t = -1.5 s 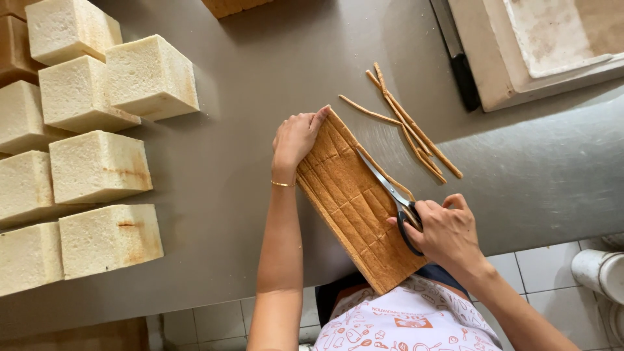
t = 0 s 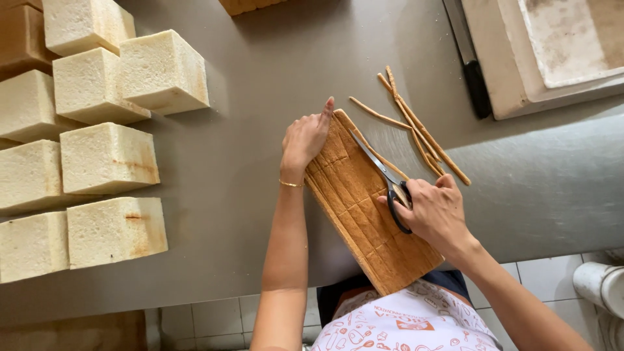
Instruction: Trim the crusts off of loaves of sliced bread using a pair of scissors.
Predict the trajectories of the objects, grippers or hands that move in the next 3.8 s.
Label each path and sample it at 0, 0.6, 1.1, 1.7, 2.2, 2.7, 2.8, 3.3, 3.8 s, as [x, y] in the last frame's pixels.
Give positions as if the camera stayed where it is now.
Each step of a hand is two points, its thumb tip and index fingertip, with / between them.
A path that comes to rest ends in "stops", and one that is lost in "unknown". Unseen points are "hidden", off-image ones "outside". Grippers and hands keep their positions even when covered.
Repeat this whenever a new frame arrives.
black-handled scissors: [390, 182] [385, 176] [383, 175] [378, 165] [376, 160] [372, 155] [372, 155] [368, 150] [362, 141]
right hand: [388, 203]/[411, 200] [384, 198]/[408, 195] [384, 194]/[405, 193] [376, 189]/[401, 187] [375, 182]/[397, 181] [372, 179]/[394, 175] [371, 178]/[393, 174] [368, 172]/[390, 166] [361, 164]/[391, 162]

